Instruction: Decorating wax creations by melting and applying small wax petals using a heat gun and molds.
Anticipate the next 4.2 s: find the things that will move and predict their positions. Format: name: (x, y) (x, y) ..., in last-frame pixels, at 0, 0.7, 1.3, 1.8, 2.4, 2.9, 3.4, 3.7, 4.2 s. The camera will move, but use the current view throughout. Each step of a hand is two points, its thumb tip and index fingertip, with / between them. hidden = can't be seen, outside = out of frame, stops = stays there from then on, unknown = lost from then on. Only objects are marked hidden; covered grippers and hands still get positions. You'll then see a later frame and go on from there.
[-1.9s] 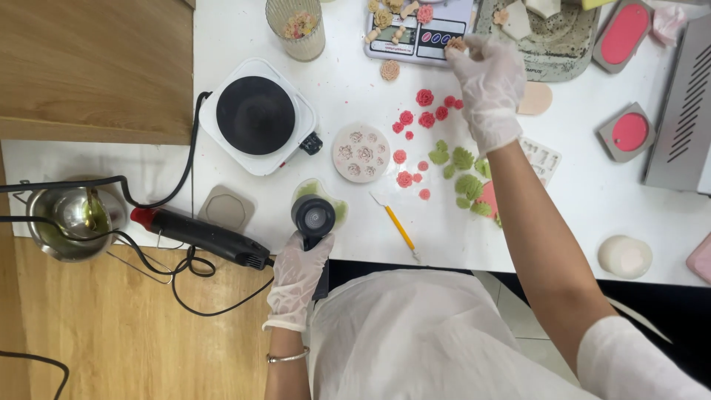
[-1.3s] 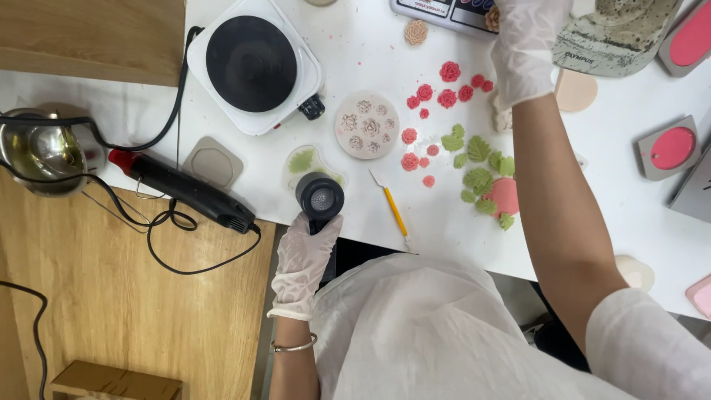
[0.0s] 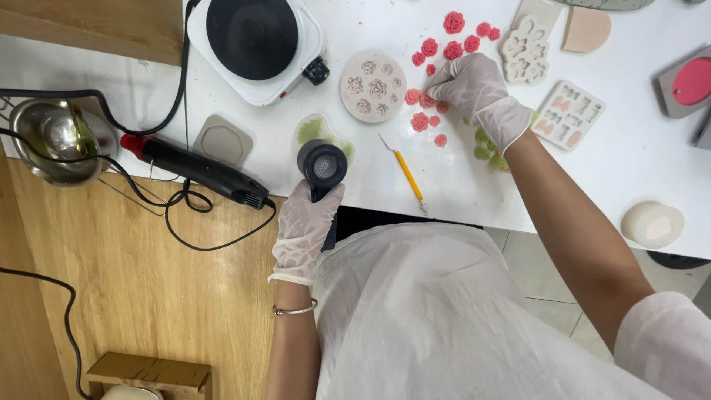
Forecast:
black handheld fan: (323, 168) (317, 167) (343, 197) (341, 194) (397, 134) (401, 145) (412, 150) (436, 133) (454, 143)
white silicone leaf mold: (320, 139) (320, 139) (310, 146) (316, 145) (341, 153) (361, 162) (363, 151) (360, 142) (370, 130)
green wax leaf: (310, 130) (310, 130) (304, 131) (307, 131) (335, 130) (355, 135) (354, 123) (343, 114) (350, 106)
pink wax flower: (428, 100) (408, 103) stops
left hand: (341, 187)/(327, 187) (340, 183)/(343, 192) (318, 175)/(287, 163) (310, 157)/(309, 151) (333, 160)/(332, 142) (360, 159)/(359, 136) (362, 154)/(361, 125) (357, 141)/(356, 117) (358, 130)/(361, 112)
right hand: (432, 94)/(430, 87) (334, 218)/(341, 168) (376, 219)/(363, 187) (373, 215)/(364, 181) (397, 186)/(405, 158) (402, 186)/(420, 154) (395, 198)/(415, 177) (413, 187)/(442, 141) (426, 185)/(444, 162)

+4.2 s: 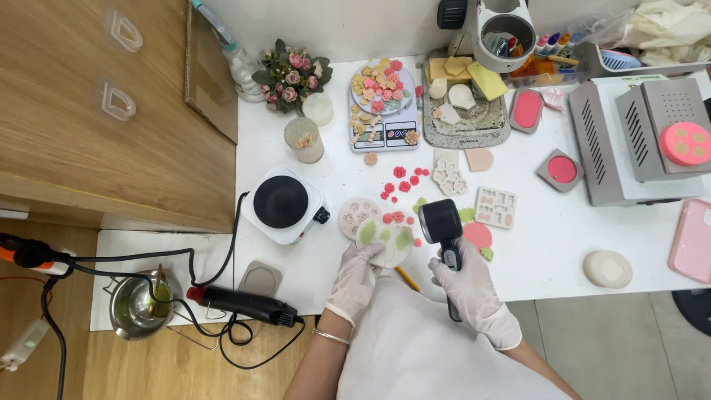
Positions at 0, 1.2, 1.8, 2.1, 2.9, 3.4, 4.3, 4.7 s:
black handheld fan: (443, 231) (408, 264) (403, 258) (399, 254) (394, 254) (384, 263) (394, 253) (386, 273)
white silicone leaf mold: (384, 240) (389, 270) (386, 273) (384, 268) (381, 272) (376, 281) (382, 275) (378, 288)
left hand: (377, 244)/(376, 233) (383, 256)/(391, 251) (374, 244)/(381, 246) (368, 242)/(381, 239) (360, 245)/(374, 245) (358, 247)/(376, 243) (359, 252)/(374, 248) (380, 273)/(377, 250)
right hand: (435, 264)/(443, 247) (422, 286)/(426, 247) (416, 281)/(417, 244) (415, 275)/(415, 239) (412, 276)/(411, 236) (405, 281)/(401, 240) (411, 281)/(408, 239) (408, 290)/(405, 249)

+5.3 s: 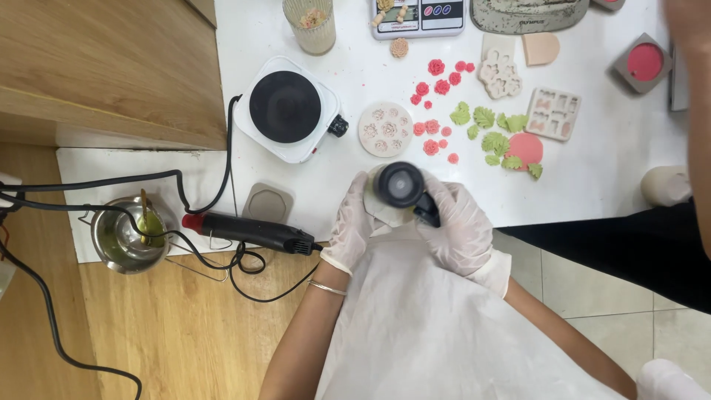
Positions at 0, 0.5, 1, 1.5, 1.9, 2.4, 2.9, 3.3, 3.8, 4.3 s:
black handheld fan: (403, 189) (408, 179) (416, 176) (411, 181) (413, 180) (414, 179) (420, 176) (392, 199) (414, 192) hidden
white silicone leaf mold: (384, 203) (387, 202) (387, 200) (385, 201) (383, 200) (380, 202) (372, 196) (348, 191) (367, 179) (391, 178)
green wax leaf: hidden hidden (375, 184) (371, 185) (369, 185) (366, 188) (355, 181) (328, 176) (346, 168) (381, 161)
left hand: (360, 179)/(370, 174) (356, 175)/(373, 178) (356, 177)/(371, 179) (354, 179)/(369, 178) (354, 180)/(370, 177) (351, 183)/(366, 179) (339, 179)/(352, 174) (321, 189)/(322, 173) (360, 203)/(353, 161) (380, 189)/(379, 174)
right hand: (420, 220)/(423, 172) (422, 215)/(427, 168) (425, 214)/(440, 167) (424, 217)/(434, 169) (427, 216)/(436, 169) (426, 217)/(437, 171) (429, 212)/(441, 173) (408, 217)/(404, 187) (416, 199)/(418, 164) (407, 185)/(403, 145)

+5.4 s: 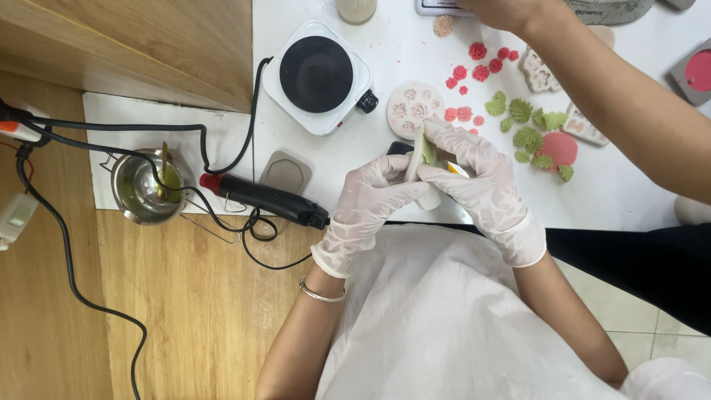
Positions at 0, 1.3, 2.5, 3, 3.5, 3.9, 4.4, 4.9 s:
white silicone leaf mold: (422, 169) (428, 170) (426, 181) (427, 180) (390, 172) (364, 173) (353, 177) (353, 177)
green wax leaf: (428, 150) (435, 150) (438, 152) (436, 149) (463, 142) (460, 148) (448, 167) (448, 171)
left hand: (425, 188)/(424, 160) (423, 178)/(424, 154) (422, 189)/(422, 156) (421, 190)/(422, 159) (376, 181)/(371, 150) (348, 175)/(320, 158) (451, 187)/(451, 144) (448, 188)/(452, 152)
right hand: (422, 176)/(430, 132) (430, 162)/(432, 142) (436, 162)/(429, 145) (449, 155)/(436, 147) (486, 137)/(472, 135) (482, 140)/(466, 140) (467, 155)/(450, 156) (464, 159)/(441, 159)

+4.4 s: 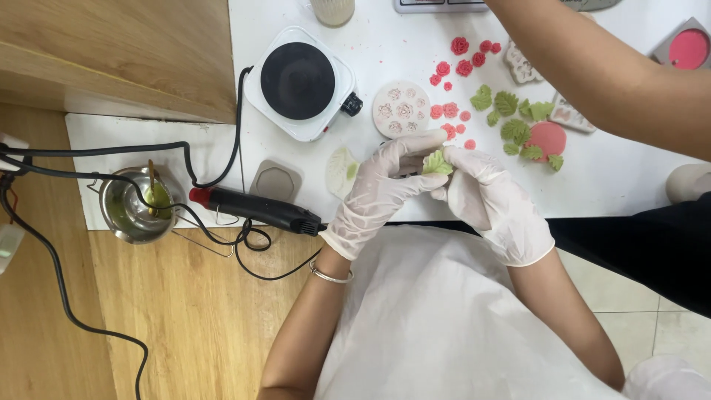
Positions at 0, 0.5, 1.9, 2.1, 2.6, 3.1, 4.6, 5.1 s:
black handheld fan: (407, 170) (407, 170) (407, 170) (403, 169) (450, 157) (461, 146) (432, 158) (428, 161)
green wax leaf: (437, 163) (437, 168) (402, 154) (381, 148) (361, 136) (392, 136) (395, 156) (392, 149)
left hand: (440, 184)/(438, 140) (438, 185)/(440, 149) (381, 150)/(396, 151) (360, 146)/(373, 141) (342, 147)/(356, 137) (369, 143)/(385, 136) (388, 139)/(389, 150) (374, 139)/(385, 145)
right hand: (455, 150)/(439, 153) (452, 155)/(430, 155) (441, 165)/(449, 150) (415, 184)/(426, 156) (452, 160)/(439, 154) (451, 171)/(456, 155) (454, 175)/(466, 130) (454, 172)/(471, 130)

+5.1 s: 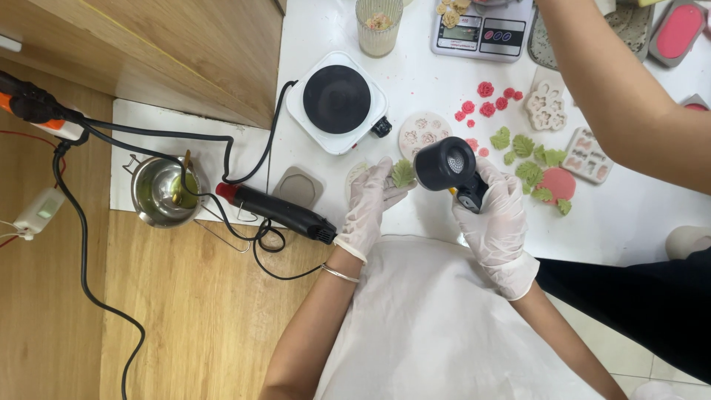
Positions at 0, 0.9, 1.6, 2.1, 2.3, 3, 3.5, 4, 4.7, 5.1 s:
left hand: (387, 161)/(396, 168) (388, 164)/(398, 168) (395, 165)/(399, 166) (401, 168)/(404, 168) (397, 165)/(402, 167) (406, 171)/(403, 166) (414, 183)/(413, 160) (411, 185)/(413, 159) (411, 186)/(409, 160) (411, 188)/(406, 161)

